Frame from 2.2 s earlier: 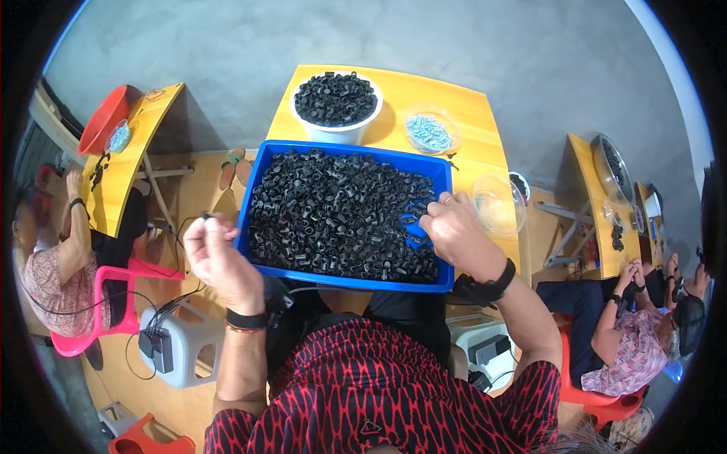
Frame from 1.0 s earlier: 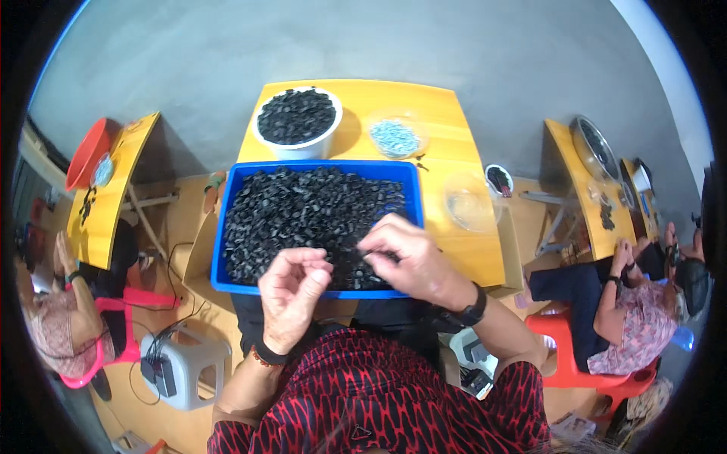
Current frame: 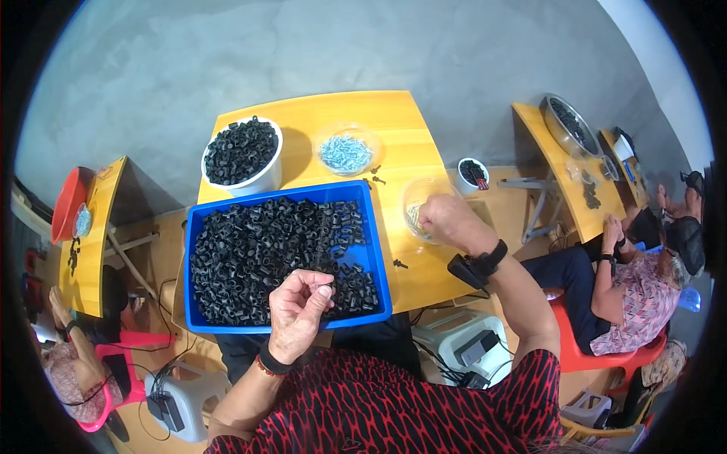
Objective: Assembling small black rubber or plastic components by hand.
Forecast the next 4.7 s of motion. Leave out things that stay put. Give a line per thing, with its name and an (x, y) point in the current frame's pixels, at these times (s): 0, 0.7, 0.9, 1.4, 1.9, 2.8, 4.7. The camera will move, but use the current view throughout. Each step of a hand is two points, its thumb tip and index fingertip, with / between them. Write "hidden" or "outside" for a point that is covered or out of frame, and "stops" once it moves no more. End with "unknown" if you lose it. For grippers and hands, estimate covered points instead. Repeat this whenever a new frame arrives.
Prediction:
small silver metal pin: hidden (395, 233) (371, 248) (335, 268) (333, 273) hidden hidden
right hand: (428, 221)/(431, 223) (400, 232)/(396, 225) (376, 249)/(368, 240) (344, 269)/(339, 261) (343, 276)/(337, 267) (338, 282)/(334, 275) (345, 265)/(343, 259)

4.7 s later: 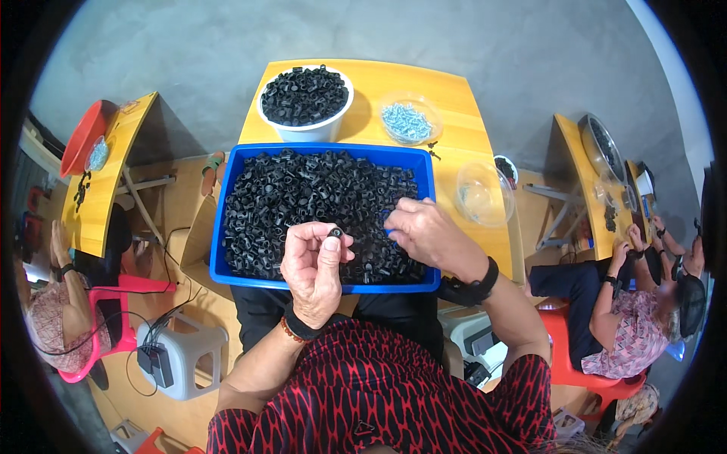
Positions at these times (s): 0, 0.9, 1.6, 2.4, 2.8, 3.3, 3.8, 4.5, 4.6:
small black plastic cap: hidden (338, 231) (338, 230) (338, 232) (345, 229) (355, 230) stops
black plastic stem: hidden hidden (440, 154) (441, 183) stops
right hand: (395, 231)/(394, 224) (395, 239)/(397, 234) (445, 156)/(450, 154) (402, 244)/(402, 242) (400, 236)/(398, 232) (378, 228)/(373, 221) (374, 232)/(372, 218) (374, 226)/(365, 219) (375, 226)/(364, 219)

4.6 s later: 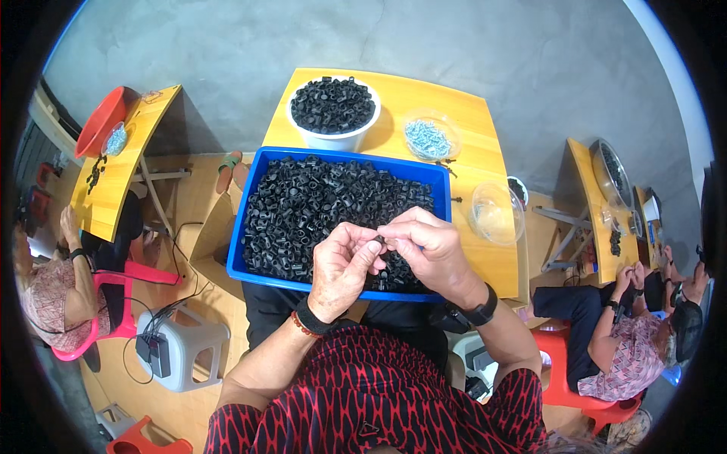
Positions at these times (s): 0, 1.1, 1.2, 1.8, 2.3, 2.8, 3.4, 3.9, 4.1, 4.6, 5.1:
small black plastic cap: (379, 241) hidden hidden (383, 241) (387, 242) (382, 242) (268, 236) (207, 242) hidden hidden hidden
small black plastic cap: hidden hidden hidden hidden hidden hidden hidden hidden hidden (418, 246) (406, 265)
left hand: (377, 243)/(377, 238) (379, 244)/(380, 242) (379, 244)/(381, 244) (379, 243)/(381, 245) (384, 248)/(383, 252) (381, 250)/(380, 251) (266, 245)/(262, 234) (202, 241)/(194, 241) (193, 241)/(181, 237) (356, 264)/(358, 246) (405, 271)/(399, 264)
right hand: (394, 237)/(385, 230) (396, 242)/(382, 237) (395, 243)/(381, 236) (378, 261)/(385, 231) (381, 259)/(392, 229) (378, 258)/(385, 227) (436, 238)/(429, 229) (424, 254)/(425, 253) (414, 247)/(421, 244) (424, 246)/(417, 241) (412, 270)/(412, 261)

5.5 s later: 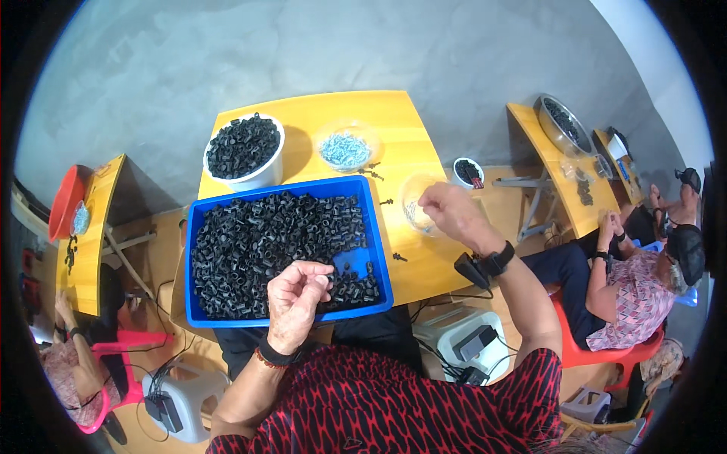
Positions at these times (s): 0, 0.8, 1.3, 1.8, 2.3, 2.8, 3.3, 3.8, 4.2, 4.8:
small silver metal pin: hidden hidden hidden (376, 232) (342, 254) (338, 266) hidden hidden hidden hidden
right hand: (429, 202)/(426, 200) (419, 211)/(420, 211) (429, 205)/(425, 203) (378, 237)/(371, 229) (347, 254)/(341, 245) (342, 267)/(337, 258) (340, 272)/(333, 265) (341, 272)/(338, 267) stops

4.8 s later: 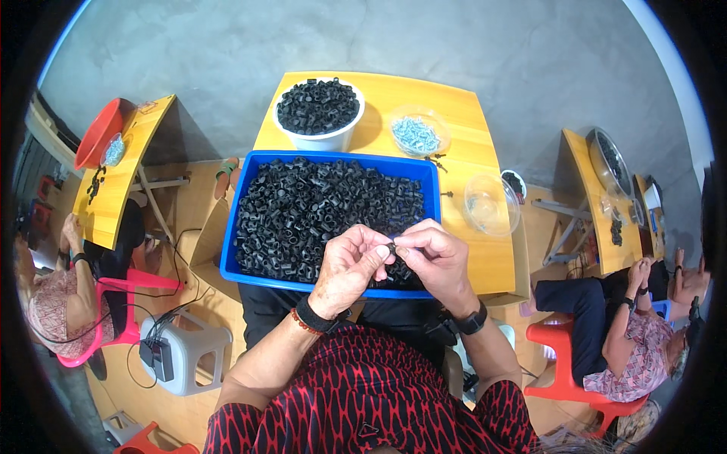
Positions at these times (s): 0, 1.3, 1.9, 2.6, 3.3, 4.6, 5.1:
small black plastic cap: (391, 247) (381, 241) (347, 230) (357, 230) (364, 233) hidden (364, 236)
left hand: (386, 248)/(388, 245) (380, 245)/(380, 238) (344, 234)/(342, 226) (353, 233)/(354, 227) (360, 234)/(361, 229) (363, 237)/(364, 234) (357, 236)/(360, 238)
right hand: (403, 249)/(400, 244) (409, 231)/(405, 228) (411, 248)/(406, 244) (368, 230)/(362, 218) (378, 230)/(375, 220) (378, 237)/(369, 225) (364, 251)/(364, 218)

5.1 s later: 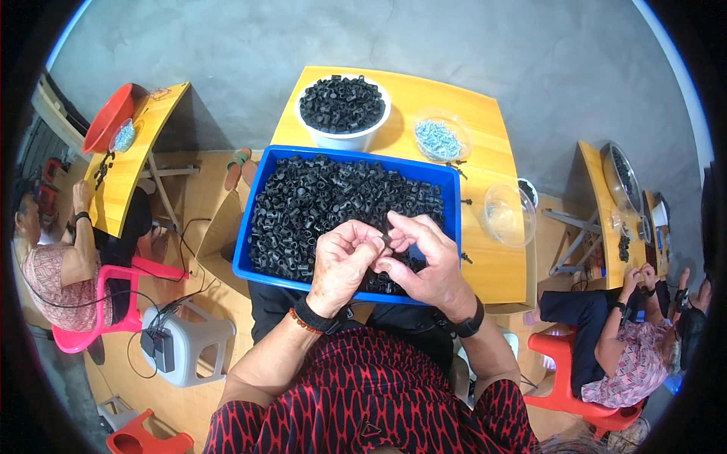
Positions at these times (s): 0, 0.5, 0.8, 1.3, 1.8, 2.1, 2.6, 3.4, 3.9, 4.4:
small black plastic cap: (386, 241) hidden hidden hidden (378, 240) (313, 234) hidden hidden hidden hidden
left hand: (379, 240)/(381, 242) (388, 243)/(390, 243) (390, 248)/(391, 248) (389, 250)/(388, 249) (379, 248)/(378, 238) (315, 244)/(307, 227) (181, 239)/(180, 234) (216, 244)/(221, 242) (180, 238)/(172, 232) (348, 263)/(352, 247)
right hand: (386, 256)/(388, 223) (383, 260)/(392, 226) (386, 258)/(395, 223) (386, 259)/(391, 224) (420, 232)/(429, 208) (437, 277)/(432, 255) (416, 249)/(411, 229) (444, 258)/(437, 253) (438, 249)/(431, 242) (424, 253)/(425, 232)

